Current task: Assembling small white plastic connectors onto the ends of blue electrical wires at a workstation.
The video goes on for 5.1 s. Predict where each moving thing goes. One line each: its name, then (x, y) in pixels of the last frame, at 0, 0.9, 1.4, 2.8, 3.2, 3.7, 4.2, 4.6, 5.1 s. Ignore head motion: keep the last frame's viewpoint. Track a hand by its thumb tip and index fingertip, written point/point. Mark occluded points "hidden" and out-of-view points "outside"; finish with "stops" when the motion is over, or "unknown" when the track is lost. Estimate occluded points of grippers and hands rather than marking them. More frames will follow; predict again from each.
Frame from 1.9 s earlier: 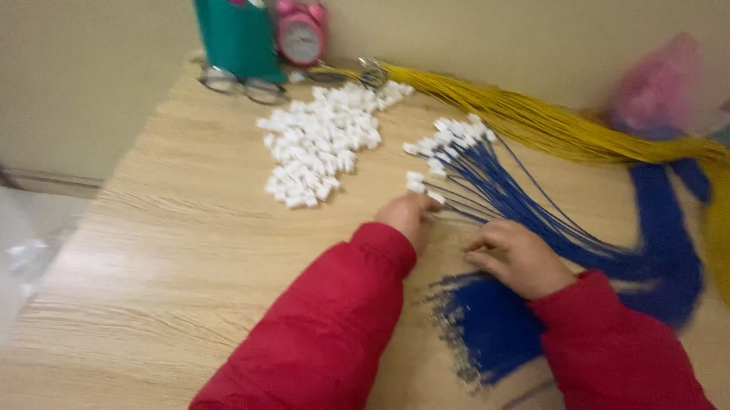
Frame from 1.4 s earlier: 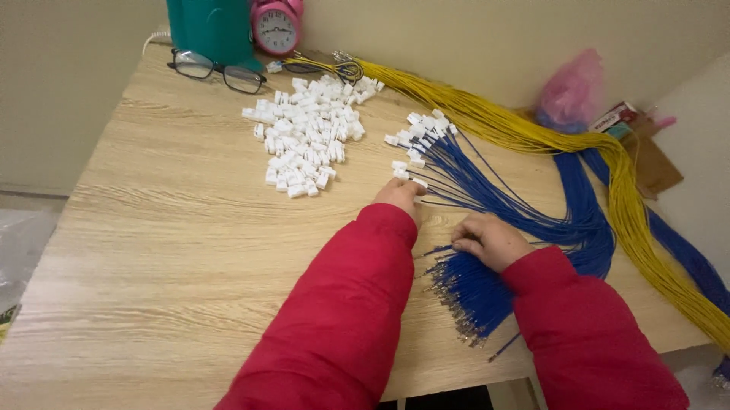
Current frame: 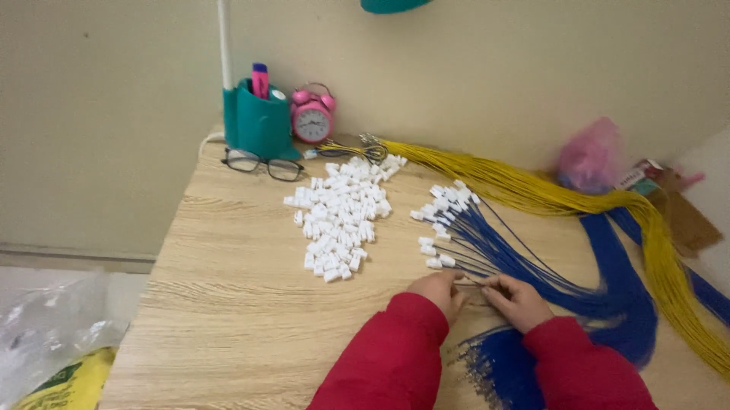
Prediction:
blue wire: (472, 285) (457, 258) (463, 258) (473, 272) (466, 276) (465, 276) (476, 277) stops
left hand: (462, 297)/(461, 278) (431, 275)/(438, 265) (385, 254)/(375, 235) (447, 276)/(444, 262) (449, 277)/(447, 272) (447, 277)/(443, 273) (438, 276)/(443, 267) (429, 275)/(434, 261) (438, 278)/(440, 265)
right hand: (482, 290)/(479, 287) (472, 262)/(466, 261) (475, 258)/(469, 257) (482, 274)/(480, 278) (481, 278)/(479, 279) stops

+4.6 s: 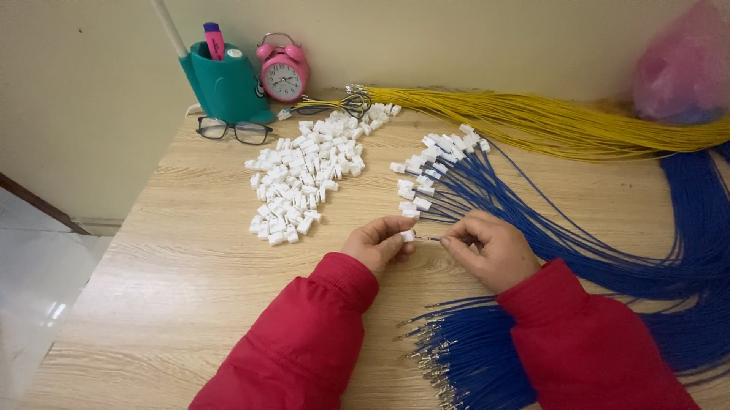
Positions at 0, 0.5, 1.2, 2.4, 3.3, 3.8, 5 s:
blue wire: hidden hidden hidden hidden hidden (439, 296) (447, 245)
left hand: (401, 238)/(410, 222) (408, 242)/(414, 226) (410, 243)/(412, 224) (418, 247)/(417, 224) (320, 227)/(317, 217) (317, 230)/(322, 210) (330, 223)/(332, 212)
right hand: (449, 238)/(446, 242) (444, 243)/(444, 246) (442, 245)/(445, 249) (435, 247)/(434, 247) (446, 303)/(449, 295) (443, 297)/(452, 293) (454, 247)/(453, 244)

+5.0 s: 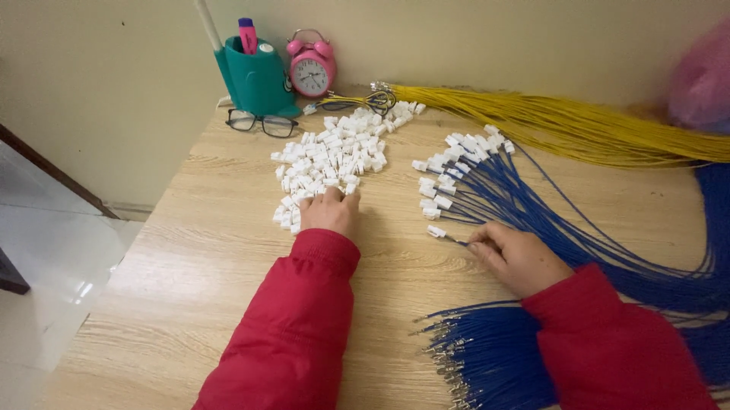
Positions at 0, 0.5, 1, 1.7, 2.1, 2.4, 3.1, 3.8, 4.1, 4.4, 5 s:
blue wire: (461, 243) (469, 227) stops
white plastic connector: hidden (420, 228) (427, 228) (426, 232) (429, 235) (430, 238) (434, 240) (438, 242) stops
blue wire: (465, 244) (473, 227) (462, 240) (459, 239) (461, 239) (461, 240) (457, 247) stops
left hand: (350, 216)/(353, 206) (420, 232)/(425, 218) (421, 233)/(426, 216) (427, 237)/(427, 217) (429, 241)/(432, 220) (429, 242)/(435, 220) (431, 241)/(435, 219) (433, 242)/(429, 217) stops
right hand: (473, 246)/(472, 243) (480, 229)/(475, 226) (471, 237)/(465, 241) (471, 238)/(468, 243) (473, 236)/(471, 242) (473, 234)/(469, 242) (467, 244)/(464, 253) (457, 246)/(450, 246) (461, 243)/(459, 242) (462, 245)/(458, 245) (460, 252)/(458, 245)

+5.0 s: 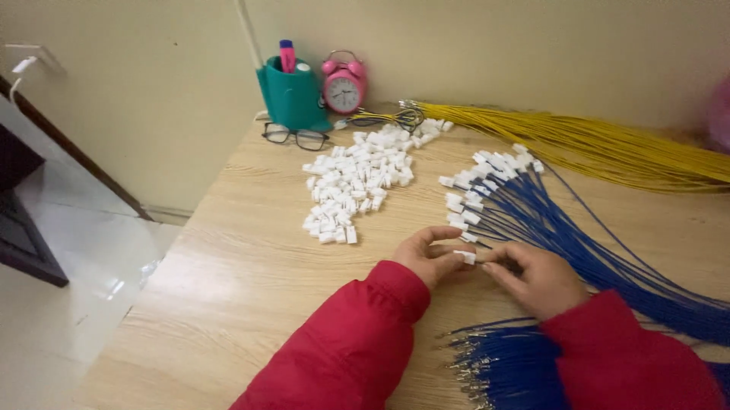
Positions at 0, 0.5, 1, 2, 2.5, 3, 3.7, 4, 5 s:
white plastic connector: (465, 257) (467, 257) (472, 256) (482, 254) stops
blue wire: hidden hidden hidden (460, 295) (463, 289) (467, 265) (471, 260) (471, 261) (475, 255)
left hand: (462, 258)/(456, 230) (458, 256)/(458, 232) (369, 235)/(355, 222) (396, 247)/(408, 238) (442, 284)/(437, 276) (449, 256)/(444, 251) (454, 254)/(454, 250) (456, 256)/(458, 250) (444, 241)/(442, 231)
right hand: (486, 269)/(485, 262) (492, 263)/(489, 260) (489, 271)/(489, 263) (473, 295)/(477, 295) (474, 289)/(476, 288) (477, 268)/(474, 268) (484, 263)/(480, 258) stops

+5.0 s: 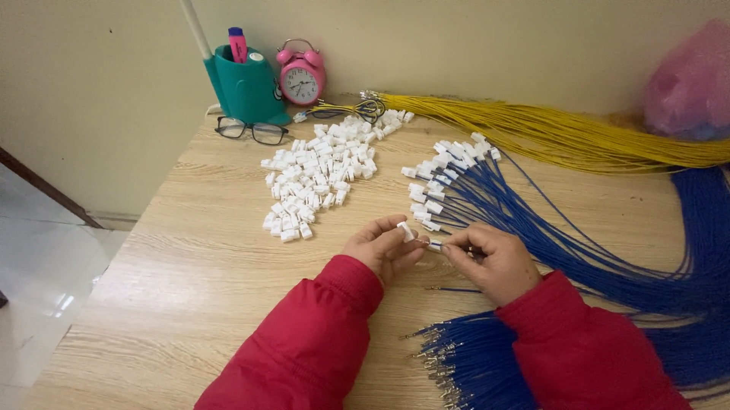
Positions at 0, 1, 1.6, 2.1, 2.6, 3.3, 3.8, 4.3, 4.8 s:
white plastic connector: (406, 231) (415, 234) (418, 237) (422, 240) (425, 243) (437, 250) stops
blue wire: (437, 244) (439, 243) (439, 244) (440, 245) (440, 247) (458, 257) stops
blue wire: (459, 289) (459, 289) (459, 289) (459, 289) (459, 289) (459, 289) (444, 292) (445, 266) hidden
left hand: (407, 232)/(405, 221) (409, 232)/(411, 223) (412, 236)/(414, 227) (416, 239)/(416, 231) (422, 243)/(421, 234) (335, 214)/(335, 200) (309, 232)/(304, 225) (320, 234)/(318, 224) (326, 242)/(329, 226)
right hand: (447, 248)/(444, 247) (450, 246)/(448, 247) (450, 249)/(446, 248) (446, 251)/(448, 251) (444, 254)/(440, 254) (462, 245)/(460, 240) (449, 296)/(453, 285) (451, 269)/(458, 271) (457, 261)/(473, 236)

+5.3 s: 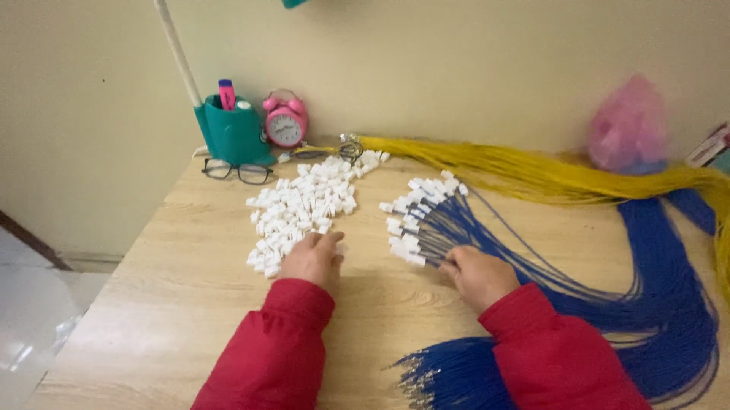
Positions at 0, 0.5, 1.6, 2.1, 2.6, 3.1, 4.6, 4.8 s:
white plastic connector: hidden hidden (383, 250) (396, 262) (391, 258) (386, 254) (398, 261) (400, 262)
left hand: (337, 257)/(339, 238) (390, 251)/(385, 230) (389, 257)/(384, 239) (395, 257)/(393, 246) (402, 257)/(400, 257) (384, 258)/(389, 243) (393, 260)/(396, 246) (395, 261)/(397, 247)
right hand: (441, 266)/(448, 261) (465, 213)/(467, 212) (421, 254)/(419, 255) (422, 253)/(419, 256) (417, 259)/(413, 261) (421, 257)/(419, 257) (419, 264)/(417, 263) (419, 264)/(418, 263)

